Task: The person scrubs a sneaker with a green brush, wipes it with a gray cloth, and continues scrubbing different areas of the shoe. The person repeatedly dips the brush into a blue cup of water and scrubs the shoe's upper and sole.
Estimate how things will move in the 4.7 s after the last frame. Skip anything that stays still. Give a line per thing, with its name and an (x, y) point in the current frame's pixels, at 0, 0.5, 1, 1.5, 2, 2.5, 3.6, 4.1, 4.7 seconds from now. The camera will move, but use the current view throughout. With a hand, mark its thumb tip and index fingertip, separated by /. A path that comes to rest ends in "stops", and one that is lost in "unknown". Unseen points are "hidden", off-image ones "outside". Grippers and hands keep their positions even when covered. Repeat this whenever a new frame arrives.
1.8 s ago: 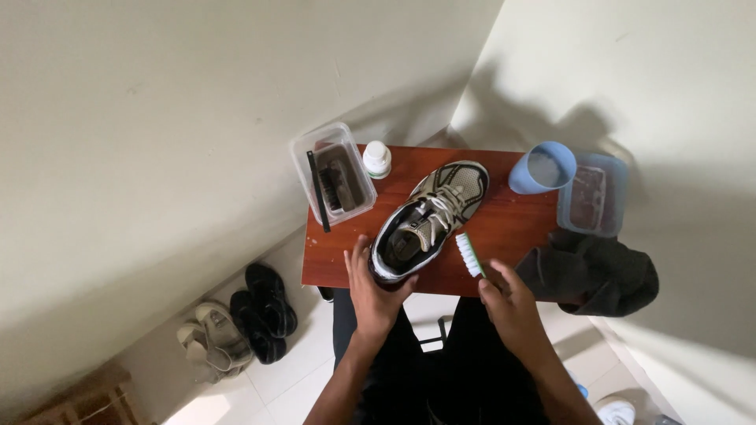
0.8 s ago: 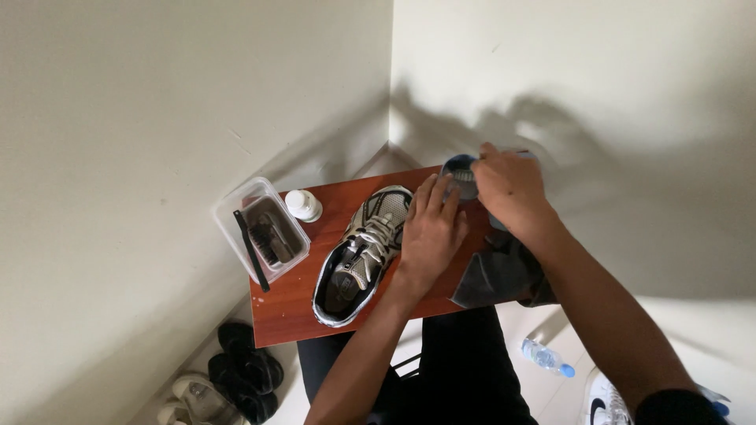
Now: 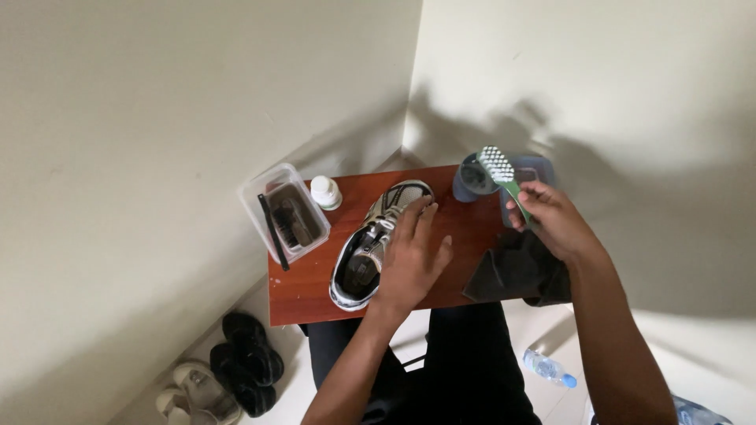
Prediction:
white and black sneaker: (376, 241) (376, 241) (378, 254) (373, 284) (382, 275) (376, 273) (410, 287) (395, 283) (376, 278)
green scrub brush: (506, 181) (468, 230) (417, 247) (436, 241) (427, 246) (429, 258) (439, 254) (438, 246) (442, 284)
left hand: (446, 236)/(436, 204) (375, 315)/(320, 284) (377, 307)/(332, 283) (401, 318)/(346, 321) (416, 305)/(379, 301) (409, 303)/(363, 301) (441, 326)/(413, 322) (426, 316)/(391, 316) (407, 308)/(363, 307)
right hand: (518, 192)/(513, 190) (471, 245)/(462, 239) (407, 269)/(404, 254) (437, 258)/(422, 259) (452, 273)/(436, 238) (460, 289)/(437, 255) (486, 289)/(450, 253) (469, 280)/(453, 245) (462, 323)/(447, 286)

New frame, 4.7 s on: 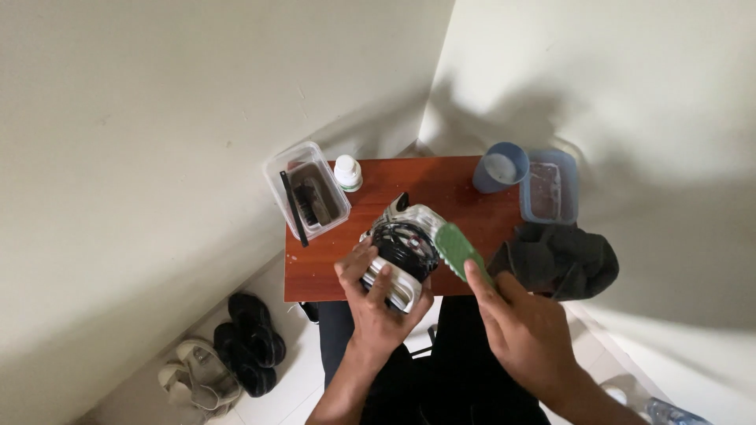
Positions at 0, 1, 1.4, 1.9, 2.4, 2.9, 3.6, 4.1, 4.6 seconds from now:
white and black sneaker: (399, 248) (430, 248) (420, 247) (415, 237) (412, 237) (409, 237) (413, 245) (398, 246) (382, 247)
green scrub brush: (464, 260) (491, 273) (479, 280) (459, 257) (452, 255) (453, 231) (471, 231) (449, 224) (474, 260)
left hand: (428, 280)/(391, 270) (461, 294)/(434, 271) (446, 284)/(418, 266) (430, 272)/(399, 255) (430, 270)/(397, 250) (437, 272)/(404, 251) (436, 285)/(407, 263) (421, 280)/(386, 262) (396, 289)/(350, 277)
right hand: (481, 299)/(470, 260) (514, 326)/(501, 276) (499, 318)/(486, 282) (466, 286)/(462, 262) (456, 283)/(454, 261) (455, 265)/(458, 240) (496, 278)/(485, 237) (469, 262)/(460, 229) (483, 282)/(467, 284)

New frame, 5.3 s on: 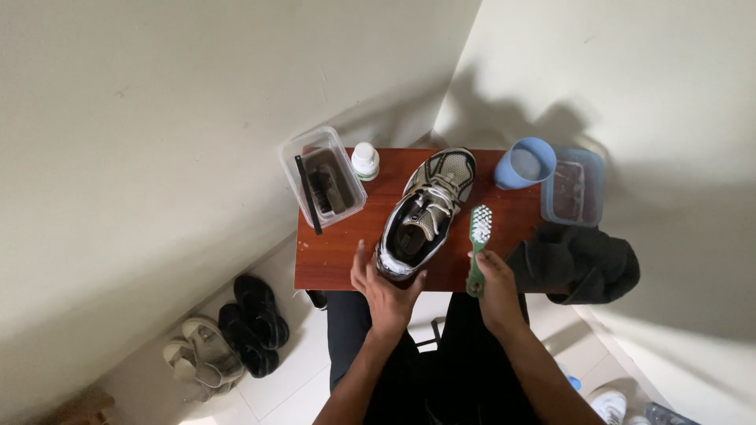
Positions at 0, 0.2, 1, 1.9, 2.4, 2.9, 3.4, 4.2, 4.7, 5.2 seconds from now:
white and black sneaker: (425, 213) (431, 209) (431, 209) (431, 209) (431, 209) (433, 196) (423, 212) (430, 202) (437, 212) (435, 237)
gray cloth: (576, 264) (576, 264) (606, 258) (434, 388) (396, 274) (395, 266) (454, 290) (463, 294) (488, 342) (450, 399)
left hand: (425, 269)/(376, 252) (451, 305)/(428, 296) (528, 275)/(532, 264) (408, 386)/(384, 331) (387, 309)/(386, 244) (401, 289)/(397, 245) (406, 273)/(422, 256) (451, 256)/(446, 267) (454, 256)/(458, 258) (415, 353)/(428, 346)
right hand: (479, 254)/(471, 258) (478, 246)/(476, 245) (534, 273)/(575, 246) (432, 348)/(441, 319) (384, 271)/(414, 242) (398, 271)/(409, 260) (484, 270)/(476, 274) (487, 294)/(479, 294) (468, 307)/(457, 305) (459, 382)/(443, 374)

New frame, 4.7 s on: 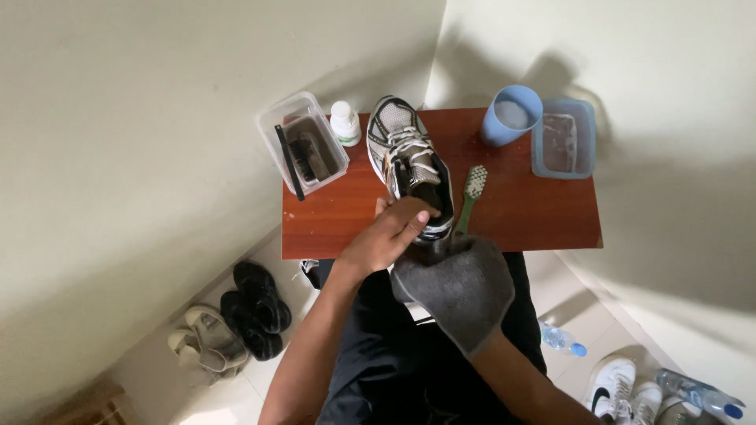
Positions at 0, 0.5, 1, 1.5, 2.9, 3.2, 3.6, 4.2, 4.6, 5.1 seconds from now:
white and black sneaker: (409, 166) (406, 191) (407, 185) (402, 204) (399, 179) stops
gray cloth: (458, 289) (425, 337) (380, 329) (348, 267) (382, 340) (518, 313) (585, 215) (565, 211) (577, 204) (577, 204)
left hand: (428, 211)/(438, 217) (399, 319)/(413, 312) (399, 333)/(365, 313) (408, 294)/(394, 273) (354, 329)/(361, 324) (503, 297)/(499, 267) (557, 249)/(546, 225) (489, 285)/(484, 265) (465, 285)/(465, 275) (543, 179)/(543, 186)
right hand: (448, 265)/(438, 266) (438, 340)/(424, 335) (440, 241)/(432, 221) (429, 243)/(422, 227) (405, 247)/(405, 232) (537, 311)/(520, 238) (586, 222)/(601, 211) (566, 225)/(582, 204) (453, 235)/(473, 213) (479, 238)/(488, 220)

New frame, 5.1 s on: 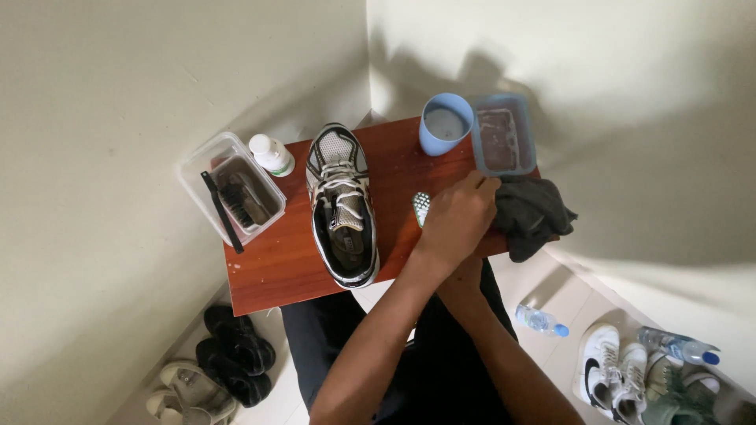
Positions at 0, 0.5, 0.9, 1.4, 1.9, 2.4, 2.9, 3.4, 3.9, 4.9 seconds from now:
white and black sneaker: (343, 205) (343, 205) (343, 205) (343, 205) (343, 205) (343, 205) (343, 205) (343, 205) (343, 205) (410, 234)
green scrub brush: (423, 213) (476, 254) (516, 157) (510, 151) (496, 134) (494, 158) (493, 162) (536, 149) (428, 245) (466, 214)
shallow blue plastic container: (503, 135) (501, 135) (497, 141) (496, 136) (494, 136) (497, 136) (498, 138) (496, 148) stops
left hand: (485, 192)/(486, 199) (475, 167)/(484, 181) (481, 179)/(487, 186) (477, 181)/(483, 187) (475, 183)/(482, 191) (491, 187)/(487, 189) (491, 193)/(488, 190) (484, 199)/(482, 168) (314, 281)/(319, 276) (307, 231)/(304, 216)
right hand: (438, 254)/(445, 234) (489, 272)/(487, 272) (524, 189)/(528, 165) (517, 185)/(526, 167) (504, 160)/(514, 141) (518, 181)/(507, 177) (511, 181)/(510, 173) (546, 166)/(538, 176) (437, 268)/(407, 239) (479, 229)/(471, 239)

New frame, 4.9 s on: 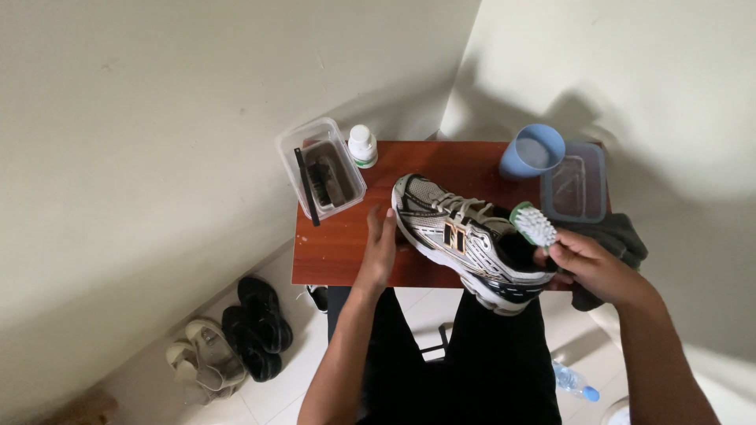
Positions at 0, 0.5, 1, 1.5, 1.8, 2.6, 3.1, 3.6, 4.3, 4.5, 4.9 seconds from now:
white and black sneaker: (470, 243) (455, 260) (409, 250) (411, 237) (412, 231) (408, 235) (411, 241) stops
green scrub brush: (540, 231) (529, 205) (474, 150) (467, 197) (465, 214) (448, 225) (440, 247) (452, 242) (432, 249) (466, 236) (450, 233)
left hand: (389, 211)/(380, 201) (383, 254)/(371, 226) (352, 300)/(345, 279) (338, 269)/(327, 269) (399, 261)/(390, 246) (392, 264)/(387, 269) stops
right hand: (549, 250)/(537, 259) (540, 221)/(534, 237) (478, 169)/(468, 169) (481, 186)/(476, 212) (470, 202)/(488, 218) (455, 209)/(483, 219) (449, 232)/(474, 240) (462, 226)/(489, 241) (438, 233)/(467, 247) (474, 225)/(503, 236) (459, 219)/(491, 238)

